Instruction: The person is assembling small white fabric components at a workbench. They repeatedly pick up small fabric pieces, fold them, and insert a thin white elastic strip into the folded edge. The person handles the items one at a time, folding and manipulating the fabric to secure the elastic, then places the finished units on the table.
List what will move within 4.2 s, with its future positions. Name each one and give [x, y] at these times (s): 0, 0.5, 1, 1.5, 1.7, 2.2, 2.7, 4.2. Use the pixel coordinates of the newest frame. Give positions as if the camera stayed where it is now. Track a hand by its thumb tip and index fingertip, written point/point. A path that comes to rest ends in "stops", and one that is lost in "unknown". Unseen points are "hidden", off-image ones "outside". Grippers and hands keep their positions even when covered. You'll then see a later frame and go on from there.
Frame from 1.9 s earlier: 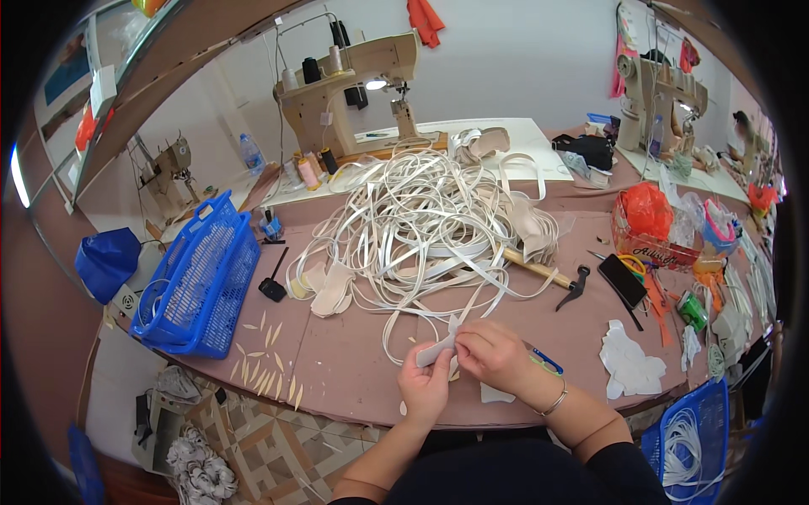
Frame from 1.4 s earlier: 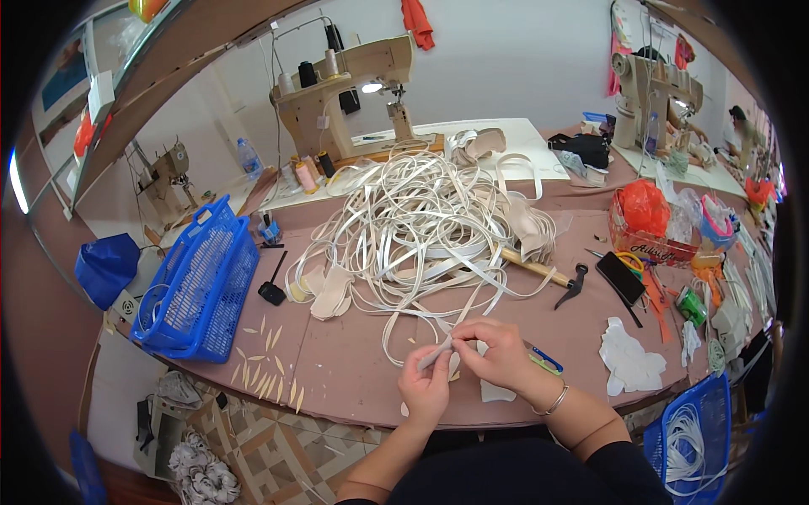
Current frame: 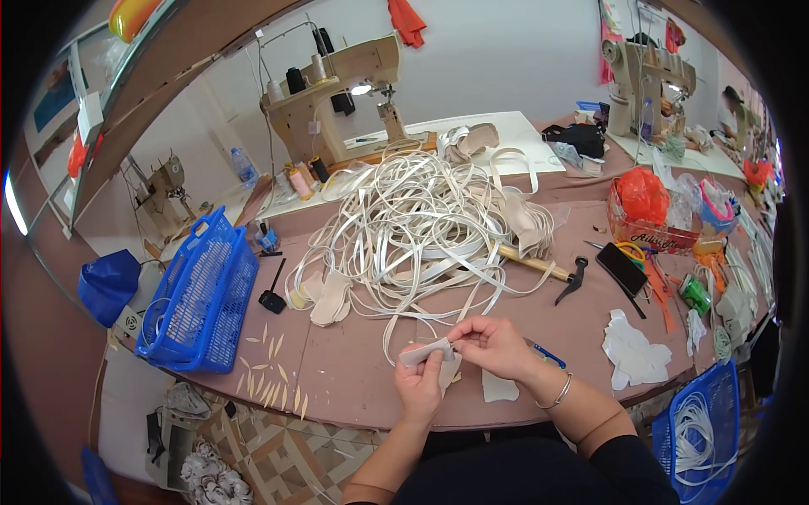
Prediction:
beige fabric piece with white lining: [429, 352] [431, 357] [427, 350] [443, 352] [455, 342] [458, 339] [470, 332] [435, 406]
left hand: [441, 355]/[430, 348] [440, 356]/[430, 353] [436, 349]/[425, 342] [451, 351]/[443, 344] [458, 342]/[452, 332] [455, 342]/[447, 327] [459, 334]/[451, 320] [460, 420]/[464, 407]
right hand: [455, 346]/[453, 343] [449, 352]/[448, 344] [454, 345]/[449, 338] [466, 340]/[464, 338] [487, 332]/[487, 330] [489, 348]/[490, 336] [508, 331]/[503, 328] [554, 174]/[549, 171]

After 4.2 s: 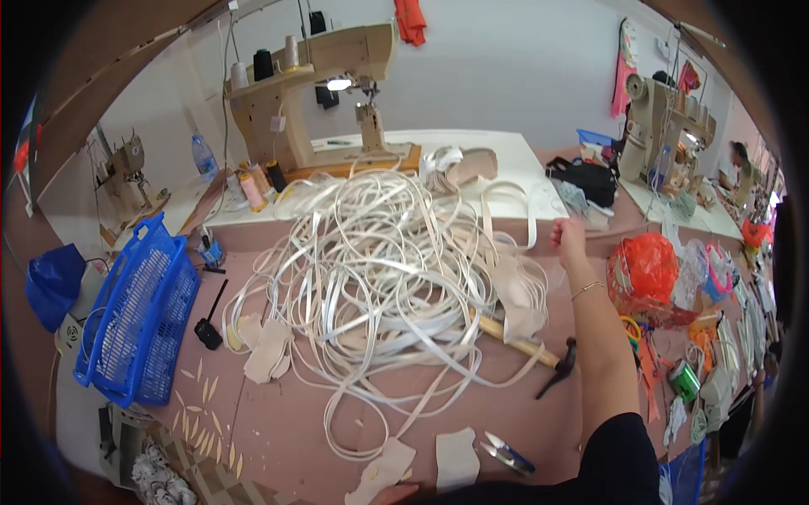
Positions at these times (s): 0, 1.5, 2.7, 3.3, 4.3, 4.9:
beige fabric piece with white lining: [383, 471] [340, 471] hidden hidden hidden hidden
off-white shaped fabric piece: [456, 460] [450, 452] [426, 471] [539, 253] hidden hidden
stack of beige fabric pieces: [518, 297] [518, 297] [518, 297] [518, 297] [521, 280] [503, 310]
left hand: [409, 488]/[414, 475] [344, 490]/[325, 460] [404, 478]/[413, 460] [422, 496]/[419, 485] [429, 476]/[428, 468] [473, 379]/[469, 356]
right hand: [560, 223]/[554, 218] [468, 459]/[470, 434] [440, 489]/[436, 479] [557, 270]/[553, 269] [528, 293]/[536, 278] [528, 318]/[531, 308]

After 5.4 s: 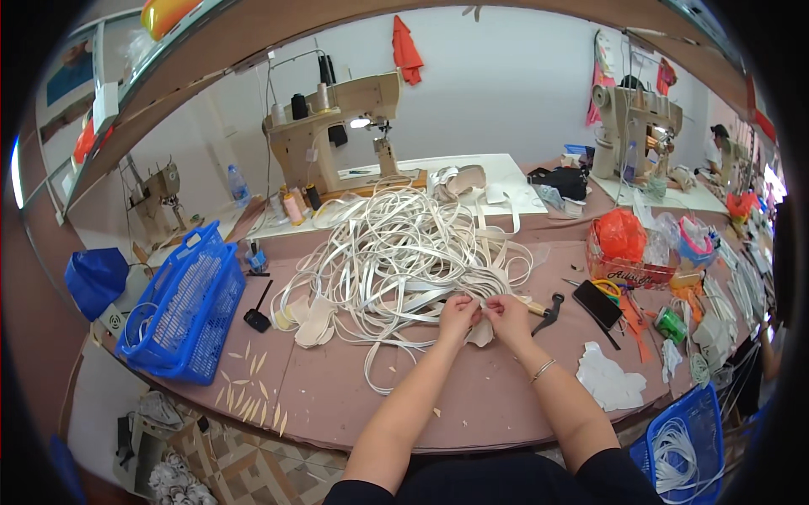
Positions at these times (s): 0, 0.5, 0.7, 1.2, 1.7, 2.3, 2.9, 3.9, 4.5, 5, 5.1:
stack of beige fabric pieces: [482, 307] [482, 295] [482, 285] [471, 285] [500, 254] [506, 263] stops
cream shaped fabric piece: hidden [470, 297] [472, 296] [461, 299] [424, 319] [510, 341] [473, 394] [476, 405] [462, 363] stops
small pale yellow foam strip: hidden hidden hidden hidden hidden hidden [278, 435] [496, 364] [497, 371] [466, 384] [465, 385]
left hand: [475, 299]/[470, 297] [468, 299]/[469, 298] [472, 303]/[474, 304] [457, 309]/[458, 300] [411, 332]/[412, 313] [502, 444]/[508, 430] [283, 432]/[279, 435] [457, 394]/[450, 378] [448, 379]/[451, 363] [453, 391]/[458, 375] [452, 392]/[459, 376]
right hand: [484, 311]/[490, 302] [495, 298]/[496, 294] [502, 278]/[505, 276] [485, 279]/[489, 274] [501, 257]/[511, 251] [528, 316]/[513, 313] [509, 390]/[504, 394] [498, 368]/[499, 359] [501, 372]/[497, 362] [472, 386]/[472, 367] [470, 386]/[471, 367]

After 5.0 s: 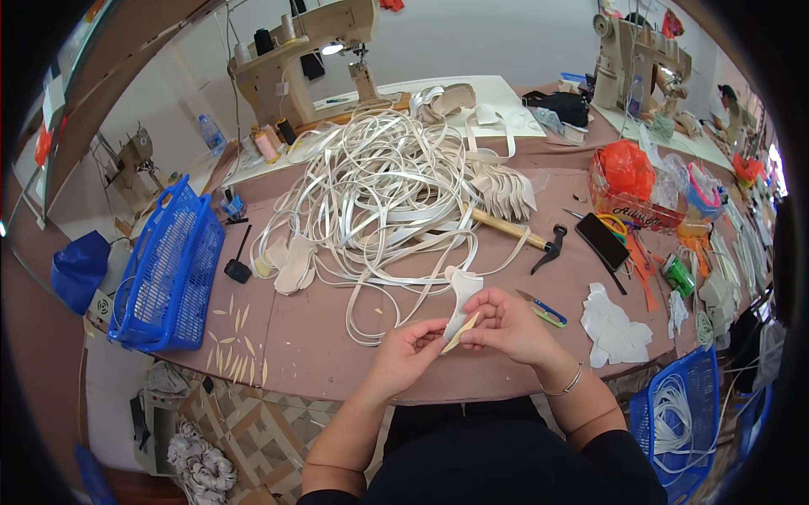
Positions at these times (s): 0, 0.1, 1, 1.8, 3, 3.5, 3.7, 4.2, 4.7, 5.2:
cream shaped fabric piece: [460, 300] [460, 301] [457, 304] [451, 309] [444, 326] [451, 296] [447, 297] [445, 301] [445, 304] [449, 306]
small pale yellow foam strip: [460, 333] [459, 333] [455, 336] [449, 332] [457, 322] [460, 302] [459, 305] [461, 306] stops
left hand: [445, 340]/[451, 321] [444, 341]/[452, 322] [446, 348]/[452, 328] [444, 348]/[447, 332] [437, 331]/[433, 305] [448, 313]/[437, 299] [447, 314]/[438, 304] [447, 317]/[438, 307] [439, 310]/[423, 293] [442, 314]/[420, 291]
right hand: [466, 336]/[467, 312] [464, 335]/[466, 312] [458, 340]/[463, 316] [461, 322]/[462, 321] [464, 342]/[461, 319] [464, 317]/[471, 305] [461, 318]/[467, 305] [459, 318]/[463, 302] [457, 325]/[457, 305] [461, 330]/[459, 312]

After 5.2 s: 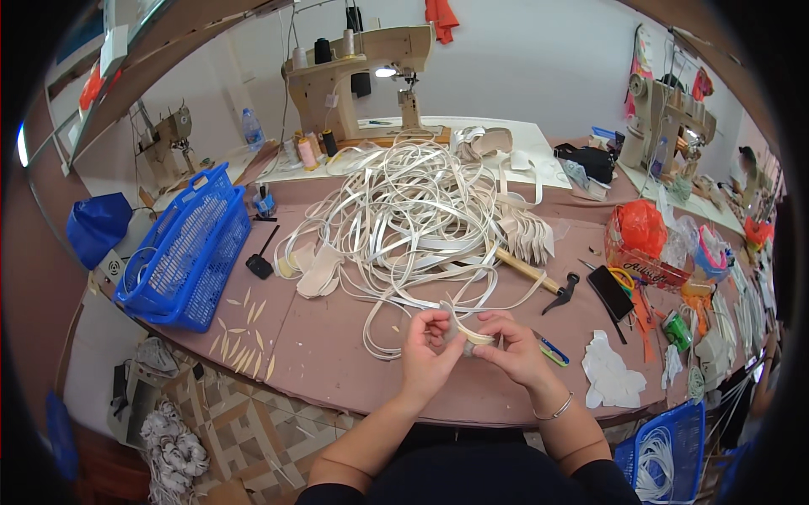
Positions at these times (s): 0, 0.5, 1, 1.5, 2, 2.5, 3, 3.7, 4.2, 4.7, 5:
cream shaped fabric piece: [465, 332] [457, 327] [459, 331] [460, 336] [451, 345] [458, 362] [473, 349] [458, 354] stops
small pale yellow foam strip: [477, 337] [474, 333] [474, 336] [472, 341] [470, 345] [451, 351] hidden hidden hidden [459, 339] [459, 339]
white oblong lining piece: hidden hidden hidden hidden hidden hidden [593, 362] [598, 375] [669, 394] [560, 367] [515, 382]
left hand: [460, 337]/[444, 313] [458, 340]/[459, 327] [457, 337]/[454, 330] [454, 341]/[452, 334] [454, 343]/[428, 306] [449, 358]/[433, 318] [476, 361]/[474, 329] [585, 374]/[587, 364] [571, 352]/[571, 348] [557, 357]/[565, 354] [513, 364]/[516, 352]
right hand: [476, 354]/[476, 337] [474, 349]/[475, 333] [473, 350]/[474, 333] [472, 357]/[472, 340] [475, 360]/[471, 346] [467, 360]/[462, 350] [597, 356]/[602, 346] [597, 377]/[601, 374] [669, 399]/[672, 400] [594, 357]/[602, 344] [538, 376]/[541, 352]

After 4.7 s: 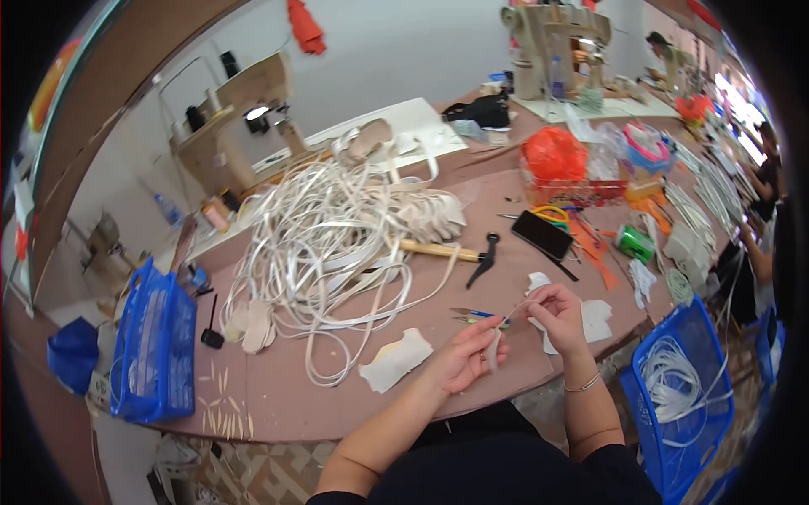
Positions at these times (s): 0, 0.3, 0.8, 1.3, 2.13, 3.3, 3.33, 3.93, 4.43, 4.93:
cream shaped fabric piece: [396, 360] [396, 360] [404, 335] [395, 323] [392, 324] [382, 334] [381, 334] [386, 343] [391, 338] [407, 341]
small pale yellow foam strip: [389, 342] [389, 342] [388, 334] [394, 344] [391, 347] [375, 355] [375, 355] [375, 352] hidden hidden
white oblong lining piece: [498, 338] [452, 370] [463, 335] [424, 349] [414, 347] [401, 360] [400, 360] [398, 353] [394, 343] [411, 343]
left hand: [488, 331]/[500, 322] [444, 353]/[448, 339] [397, 345]/[393, 322] [404, 361]/[393, 322] [402, 361]/[390, 325] [395, 356]/[383, 332] [395, 355]/[383, 332] [398, 344]/[384, 330] [400, 345]/[395, 333] [415, 350]/[413, 340]
right hand: [533, 314]/[537, 299] [474, 357]/[461, 336] [464, 327]/[464, 318] [427, 339]/[430, 326] [415, 340]/[419, 327] [406, 343]/[405, 336] [406, 343]/[405, 336] [406, 344]/[407, 338] [400, 333]/[406, 328] [398, 324]/[400, 313]

